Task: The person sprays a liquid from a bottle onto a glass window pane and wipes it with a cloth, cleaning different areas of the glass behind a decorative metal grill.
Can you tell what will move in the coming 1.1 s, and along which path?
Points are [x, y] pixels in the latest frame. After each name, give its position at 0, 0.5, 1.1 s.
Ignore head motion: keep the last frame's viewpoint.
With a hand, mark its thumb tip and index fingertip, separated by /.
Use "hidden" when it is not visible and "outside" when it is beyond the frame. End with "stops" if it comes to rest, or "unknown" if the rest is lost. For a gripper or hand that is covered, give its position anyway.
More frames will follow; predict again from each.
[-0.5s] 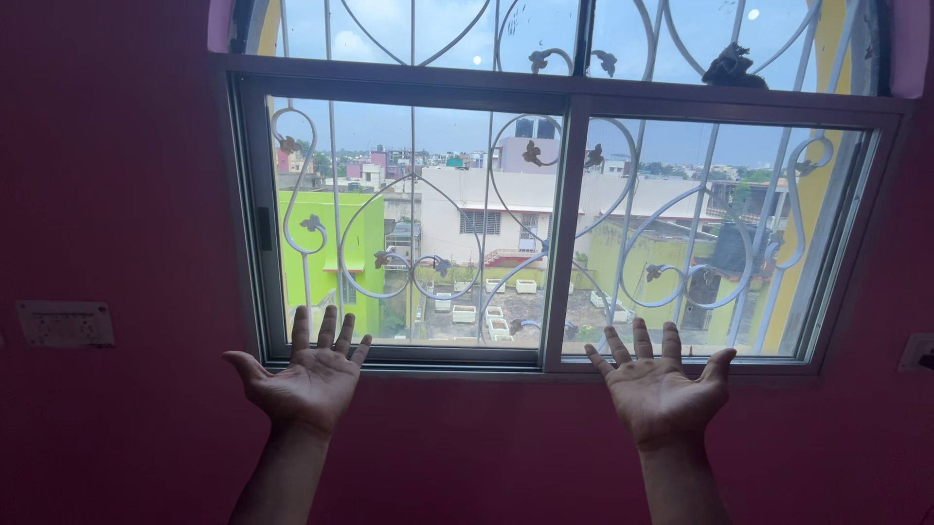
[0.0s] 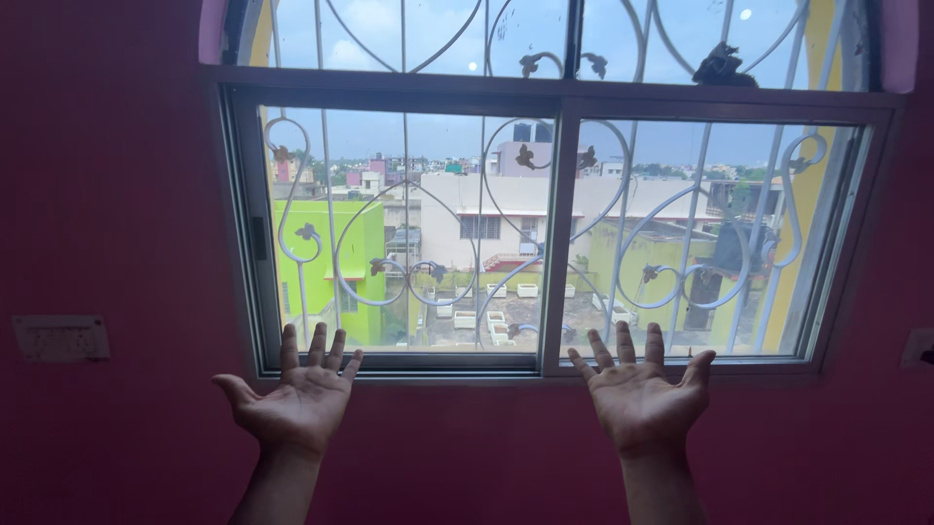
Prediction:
left hand: [208, 375]/[290, 320] [207, 377]/[289, 321] [235, 368]/[314, 315]

